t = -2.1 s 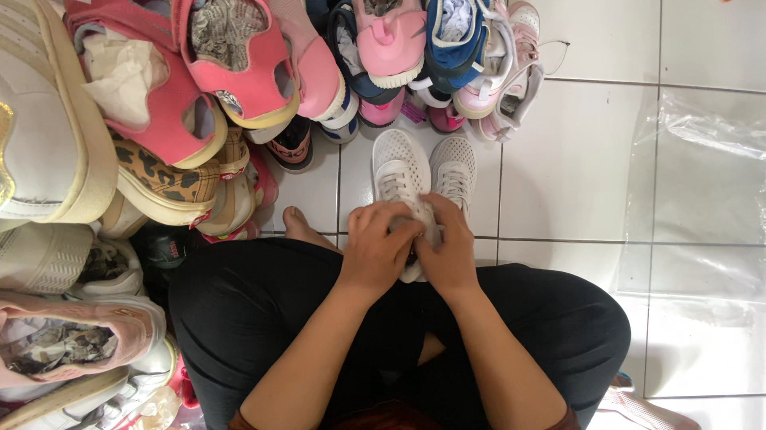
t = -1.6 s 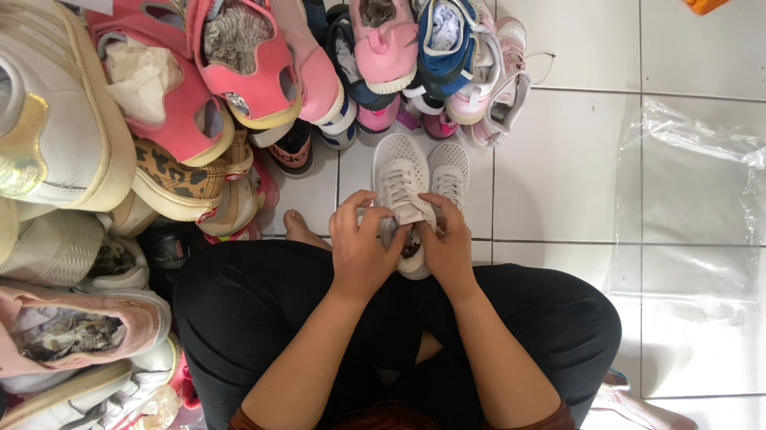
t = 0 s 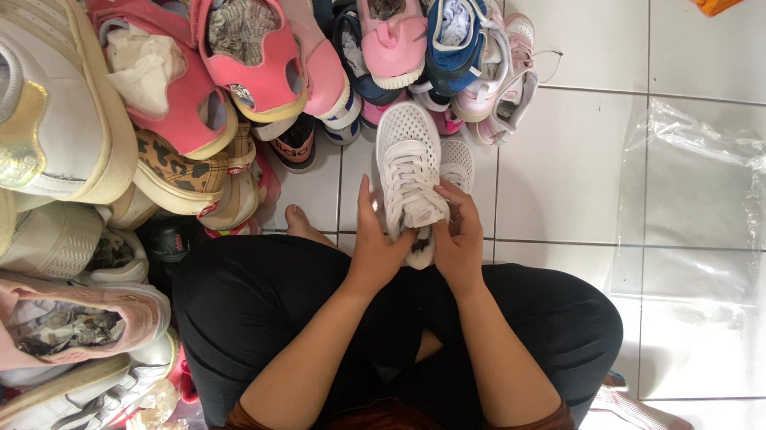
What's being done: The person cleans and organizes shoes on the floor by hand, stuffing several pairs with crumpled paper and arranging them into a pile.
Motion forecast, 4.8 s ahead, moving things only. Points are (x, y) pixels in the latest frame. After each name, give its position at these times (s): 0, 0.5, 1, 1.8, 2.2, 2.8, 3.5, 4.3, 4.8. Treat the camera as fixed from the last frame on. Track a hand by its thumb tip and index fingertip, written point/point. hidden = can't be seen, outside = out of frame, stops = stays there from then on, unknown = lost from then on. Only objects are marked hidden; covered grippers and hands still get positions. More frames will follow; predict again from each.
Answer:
white perforated lace-up sneaker: (409, 177) (403, 168) (395, 167) (406, 176) (399, 211) (356, 213) (374, 242) stops
white perforated lace-up sneaker: (456, 170) (456, 170) (456, 170) (456, 170) (456, 170) (442, 214) (475, 235) (460, 228) (432, 221)
left hand: (418, 224)/(368, 175) (403, 220)/(370, 172) (404, 217)/(366, 177) (407, 221)/(378, 174) (398, 238)/(369, 196) (372, 232)/(338, 201) (453, 284)/(456, 277) (455, 265)/(410, 203) (431, 237)/(392, 190)
right hand: (436, 206)/(435, 186) (431, 211)/(430, 211) (409, 221)/(408, 221) (431, 218)/(473, 171) (469, 198)/(510, 167) (482, 221)/(484, 215) (493, 274)/(501, 279) (485, 277)/(491, 284) (490, 268)/(496, 255)

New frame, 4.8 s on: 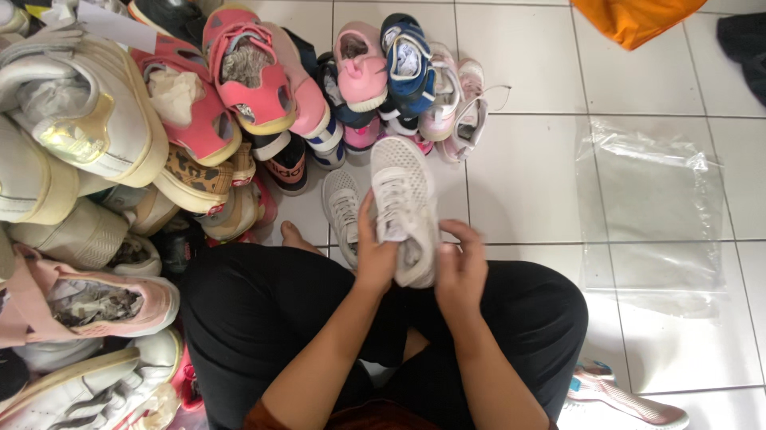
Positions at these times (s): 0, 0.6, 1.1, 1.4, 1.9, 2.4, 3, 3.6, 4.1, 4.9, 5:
white perforated lace-up sneaker: (342, 215) (342, 215) (342, 215) (342, 215) (342, 215) (345, 220) (345, 216) (263, 66) outside (172, 23) (172, 25)
white perforated lace-up sneaker: (403, 209) (422, 208) (408, 217) (402, 222) (418, 205) (418, 220) (418, 212) (435, 227) (369, 38) (309, 57) (310, 58)
left hand: (404, 224)/(370, 188) (401, 235)/(403, 226) (393, 237)/(398, 229) (404, 249)/(402, 246) (425, 267)/(437, 249) (373, 251)/(357, 231) (375, 238)/(364, 226) (259, 139)/(232, 101) (190, 63)/(172, 46) (230, 84)/(128, 5) (228, 89)/(132, 11)
right hand: (452, 240)/(457, 229) (454, 226)/(437, 206) (434, 232)/(427, 216) (434, 239)/(425, 220) (443, 221)/(418, 220) (434, 212)/(414, 212) (413, 246)/(410, 225) (462, 233)/(463, 235) (394, 102)/(412, 91) (330, 90)/(339, 56) (332, 108)/(341, 76)

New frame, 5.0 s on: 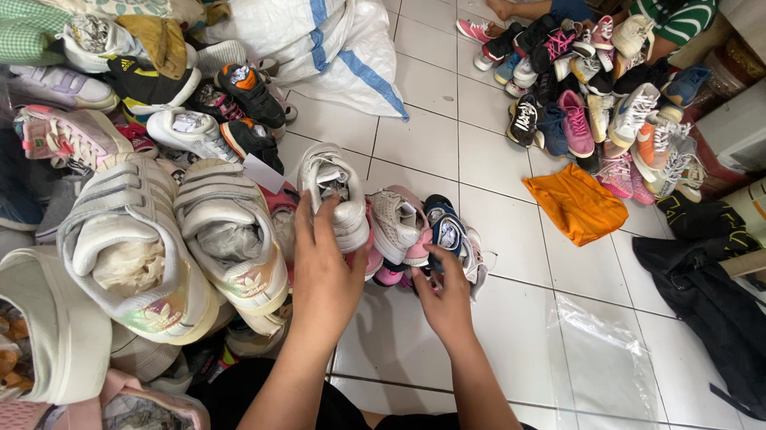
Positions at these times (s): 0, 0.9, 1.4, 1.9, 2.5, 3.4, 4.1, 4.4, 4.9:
white perforated lace-up sneaker: (333, 195) (360, 204) hidden hidden (361, 226) stops
pink mesh slip-on shoe with blue tabs: outside outside outside outside outside (375, 356) (405, 346) (415, 341) (418, 332)
pink mesh slip-on shoe with blue tabs: hidden hidden outside outside outside (432, 349) (454, 344) stops
left hand: (363, 251)/(333, 194) (384, 248)/(343, 187) outside outside outside (371, 409)/(383, 362) outside/(423, 383) (392, 374)/(371, 343) (397, 380)/(379, 368)
right hand: (414, 270)/(425, 247) (497, 428)/(499, 403) outside outside outside (419, 384)/(431, 378) (427, 364)/(416, 340) (419, 369)/(432, 344) (417, 385)/(451, 348)

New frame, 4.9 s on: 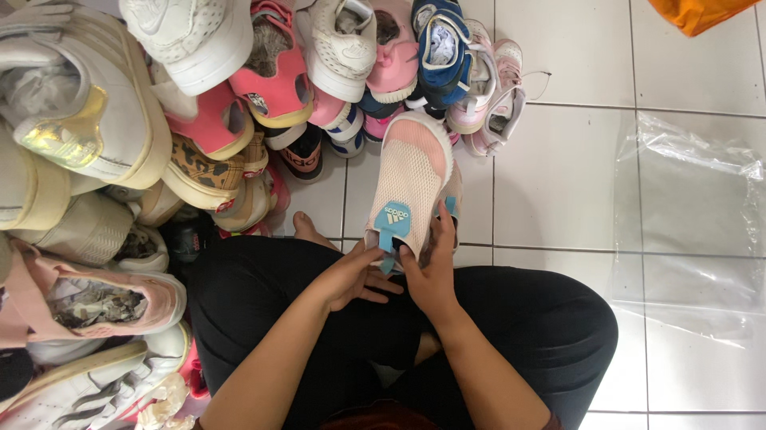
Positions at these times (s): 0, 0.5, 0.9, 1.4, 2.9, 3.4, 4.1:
pink mesh slip-on shoe with blue tabs: (407, 189) (385, 203) (393, 205) (385, 196) (370, 205) stops
pink mesh slip-on shoe with blue tabs: (451, 197) (451, 197) (451, 197) (451, 197) (416, 242) (424, 248) (429, 220)
left hand: (383, 243)/(378, 232) (405, 277)/(385, 231) (410, 270)/(388, 238) (392, 241)/(372, 233) (391, 226)/(420, 240) (404, 231)/(434, 247) (327, 397)/(314, 400)
right hand: (405, 247)/(446, 203) (423, 247)/(432, 214) (419, 231)/(410, 221) (446, 222)/(466, 195) (434, 248)/(439, 258) (449, 226)/(484, 203) (422, 224)/(427, 207)

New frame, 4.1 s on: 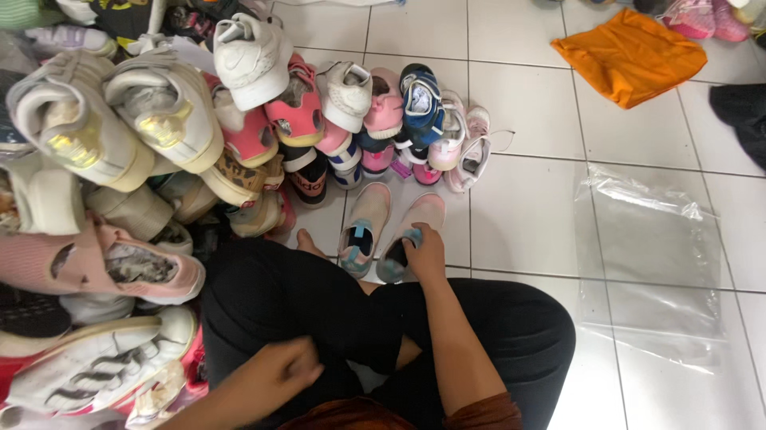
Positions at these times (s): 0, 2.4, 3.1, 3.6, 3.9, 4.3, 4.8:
wad of crumpled newspaper and brown paper: hidden (126, 374) (119, 421) (250, 361) (312, 332) (352, 305) (344, 261)
crumpled lilac-white paper: hidden (175, 328) (242, 305) (291, 289) (323, 278) (397, 248) (418, 237)
left hand: (315, 372)/(303, 375) (133, 346)/(151, 327) (127, 396)/(206, 335) outside/(84, 355) (323, 291)/(321, 280) (384, 235)/(360, 240) (326, 205)/(354, 219)
right hand: (408, 240)/(413, 227) (408, 245)/(417, 233) (371, 267)/(364, 244) (381, 255)/(376, 234) (394, 299)/(369, 235) (383, 256)/(387, 234) (417, 221)/(426, 224)

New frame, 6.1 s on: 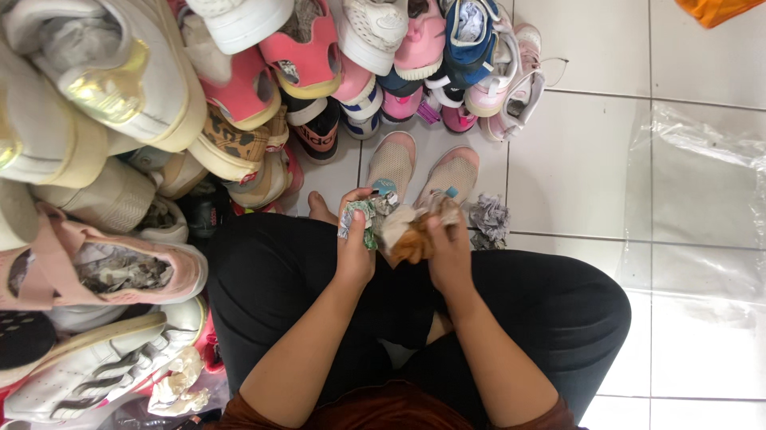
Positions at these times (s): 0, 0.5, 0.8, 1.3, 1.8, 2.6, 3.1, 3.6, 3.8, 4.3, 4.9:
wad of crumpled newspaper and brown paper: (401, 231) (413, 227) (425, 236) (421, 234) (430, 235) (372, 314) (358, 363) (398, 320) (414, 315) (462, 316) (475, 295)
left hand: (358, 208)/(373, 194) (432, 236)/(416, 198) (442, 255)/(433, 210) (420, 254)/(421, 215) (438, 268)/(406, 206) (342, 282)/(392, 270) (354, 285)/(350, 314) (410, 266)/(397, 278) (407, 269)/(413, 274) (488, 235)/(516, 192) (458, 212)/(475, 203)
right hand: (435, 219)/(442, 200) (426, 207)/(431, 195) (459, 191)/(447, 192) (457, 213)/(431, 199) (405, 231)/(423, 207) (370, 311)/(385, 296) (344, 359)/(336, 367) (381, 315)/(385, 335) (416, 330)/(418, 313) (488, 339)/(444, 301) (500, 314)/(453, 276)

